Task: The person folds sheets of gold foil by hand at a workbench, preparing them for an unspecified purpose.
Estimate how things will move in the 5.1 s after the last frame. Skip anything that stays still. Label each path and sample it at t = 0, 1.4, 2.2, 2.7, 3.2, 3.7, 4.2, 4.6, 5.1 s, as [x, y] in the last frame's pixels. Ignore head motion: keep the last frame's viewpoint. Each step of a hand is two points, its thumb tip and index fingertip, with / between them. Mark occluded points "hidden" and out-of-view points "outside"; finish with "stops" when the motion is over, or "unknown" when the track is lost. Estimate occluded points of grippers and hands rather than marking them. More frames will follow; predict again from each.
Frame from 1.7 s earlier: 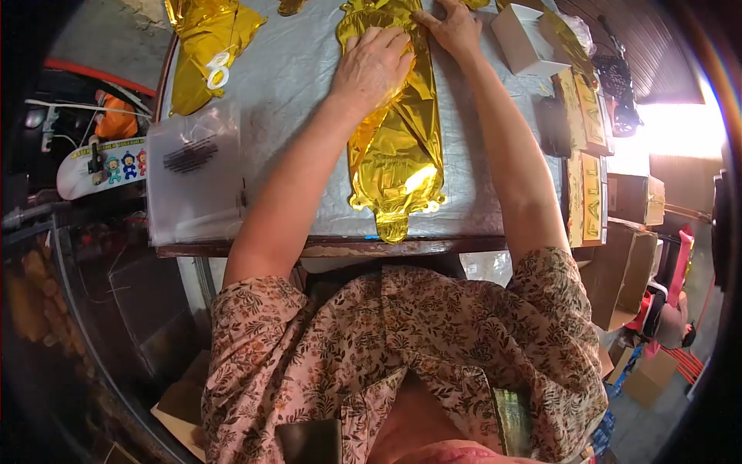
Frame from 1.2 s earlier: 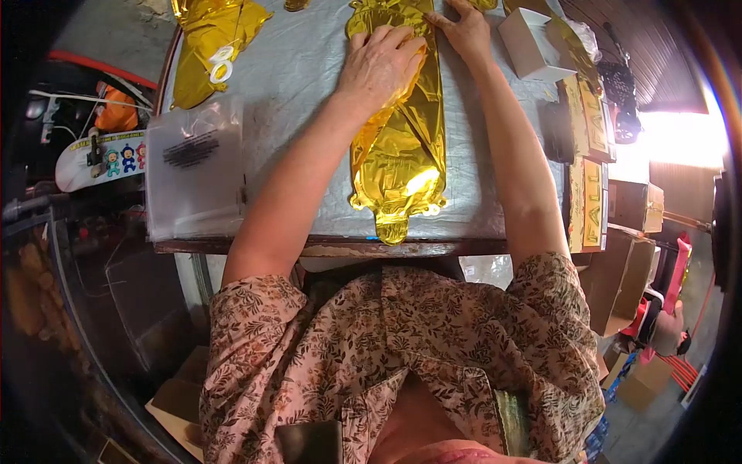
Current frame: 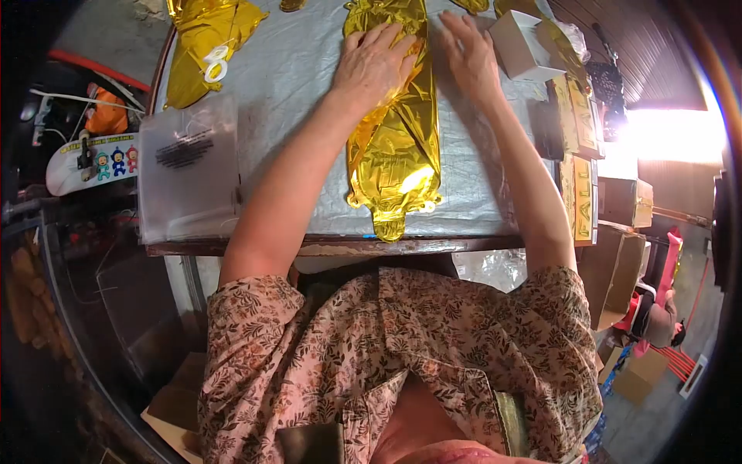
left hand: [411, 57]/[411, 36] [413, 58]/[416, 34] [414, 57]/[413, 25] [409, 44]/[407, 18] [406, 35]/[424, 25] [412, 35]/[429, 29] [411, 34]/[422, 30] stops
right hand: [438, 36]/[440, 15] [436, 55]/[429, 32] [426, 69]/[421, 45] [425, 72]/[420, 46] [422, 74]/[421, 47] [422, 75]/[419, 48] [423, 74]/[418, 47] [413, 86]/[412, 55] [394, 200]/[377, 141]

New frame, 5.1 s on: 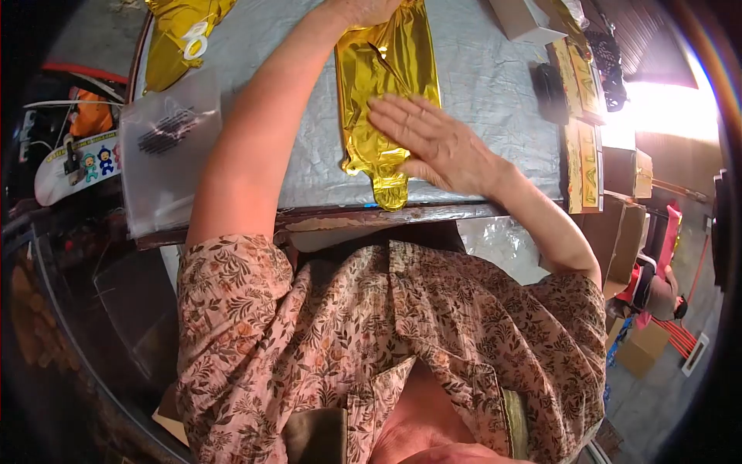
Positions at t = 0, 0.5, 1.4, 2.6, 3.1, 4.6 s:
left hand: outside outside outside [404, 12]/[417, 3] stops
right hand: [396, 164]/[374, 103] [361, 154]/[325, 100] [397, 79]/[387, 41] [393, 89]/[385, 43] [428, 7]/outside outside

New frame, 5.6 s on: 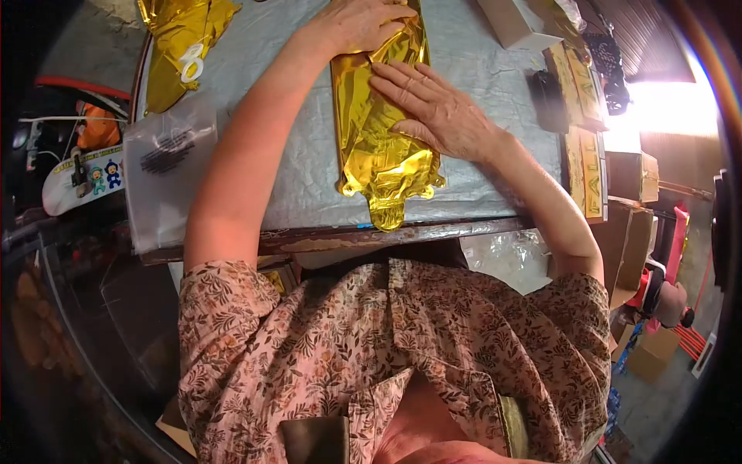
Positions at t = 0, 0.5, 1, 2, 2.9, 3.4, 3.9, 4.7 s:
gold foil balloon: [383, 75] [378, 76] [375, 71] [375, 75] [384, 94] [390, 95] [396, 85] [390, 80]
left hand: [401, 23]/[414, 13] [388, 17]/[411, 11] [391, 10]/[409, 2] [401, 18]/[412, 7] [408, 28]/[410, 19] [412, 25]/[412, 15] [412, 27]/[414, 15] [401, 39]/[409, 24]
right hand: [396, 126]/[376, 77] [390, 67]/[384, 29] [392, 88]/[382, 52] [393, 83]/[384, 47] [434, 70]/[423, 35] [415, 203]/[394, 134] [418, 118]/[413, 68] [421, 73]/[417, 41]

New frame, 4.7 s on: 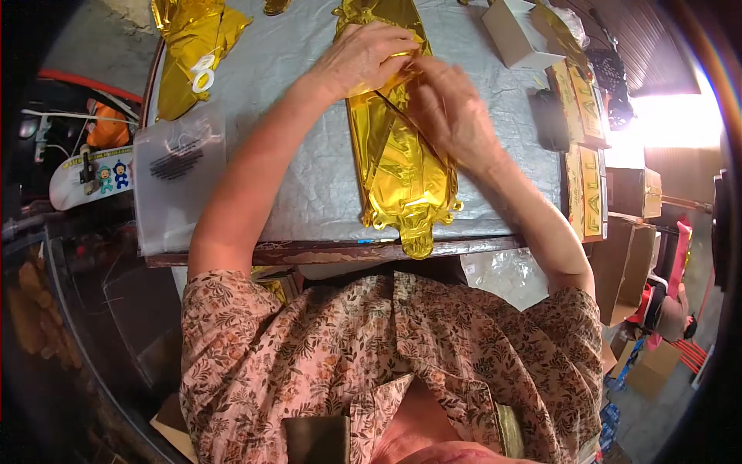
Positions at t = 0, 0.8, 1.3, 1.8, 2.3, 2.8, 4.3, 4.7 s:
left hand: [406, 58]/[414, 43] [404, 77]/[412, 59] [404, 76]/[412, 56] [395, 56]/[403, 38] [319, 38]/[323, 27] [360, 67]/[359, 47] [394, 98]/[377, 63] [390, 98]/[372, 66]
right hand: [424, 94]/[421, 61] [451, 62]/[426, 32] [455, 60]/[429, 35] [445, 69]/[425, 43] stops

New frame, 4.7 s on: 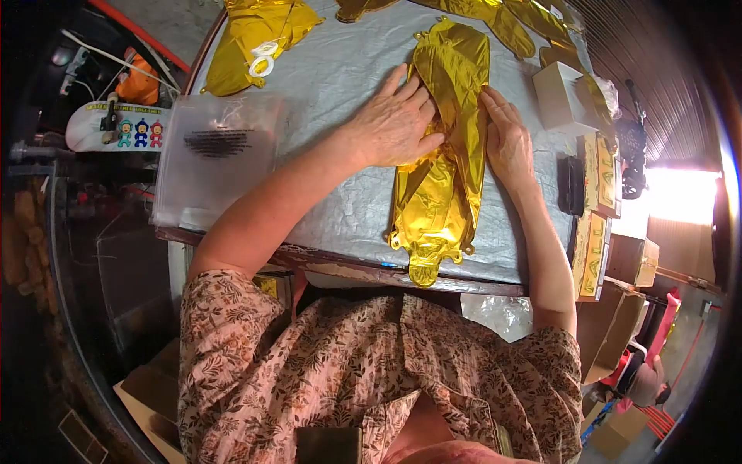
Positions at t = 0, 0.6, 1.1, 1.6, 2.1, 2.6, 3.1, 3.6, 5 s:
left hand: [440, 136]/[429, 101] [428, 102]/[429, 82] [411, 89]/[411, 60] [413, 90]/[423, 67] [467, 81]/[476, 75] [467, 87]/[481, 82] [462, 87]/[488, 89] [462, 91]/[486, 94] [468, 94]/[491, 87]
right hand: [496, 122]/[485, 93] [499, 123]/[486, 94] [498, 125]/[485, 94] [497, 122]/[486, 94] [494, 121]/[487, 93] [454, 165]/[465, 122] unknown

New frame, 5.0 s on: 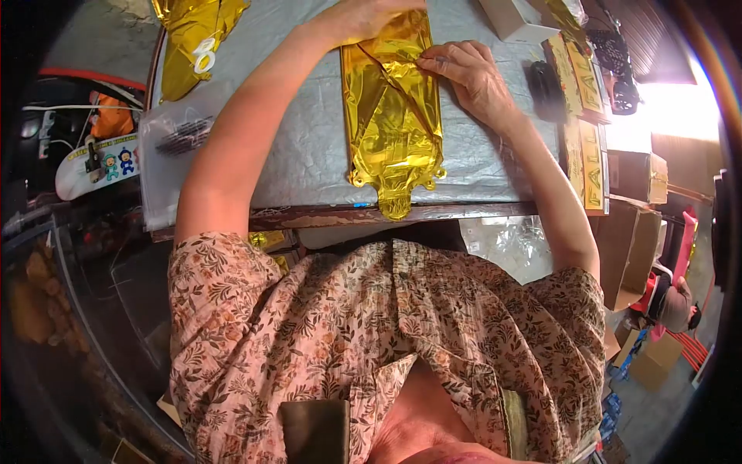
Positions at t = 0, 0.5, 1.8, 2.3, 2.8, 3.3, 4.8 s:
gold foil balloon: [391, 70] [394, 65] [388, 21] [383, 24] [384, 25] [382, 23] [380, 9]
left hand: [401, 22]/[423, 10] [344, 84]/[372, 67] [347, 40]/[346, 36] [347, 38]/[328, 44] [348, 46]/[336, 38] [351, 46]/[338, 38] [373, 42]/[367, 5]
right hand: [446, 70]/[423, 60] [446, 70]/[425, 60] [428, 45]/[424, 38] [422, 42]/[423, 38] [424, 47]/[428, 39] [433, 49]/[442, 32] [387, 56]/[405, 14]

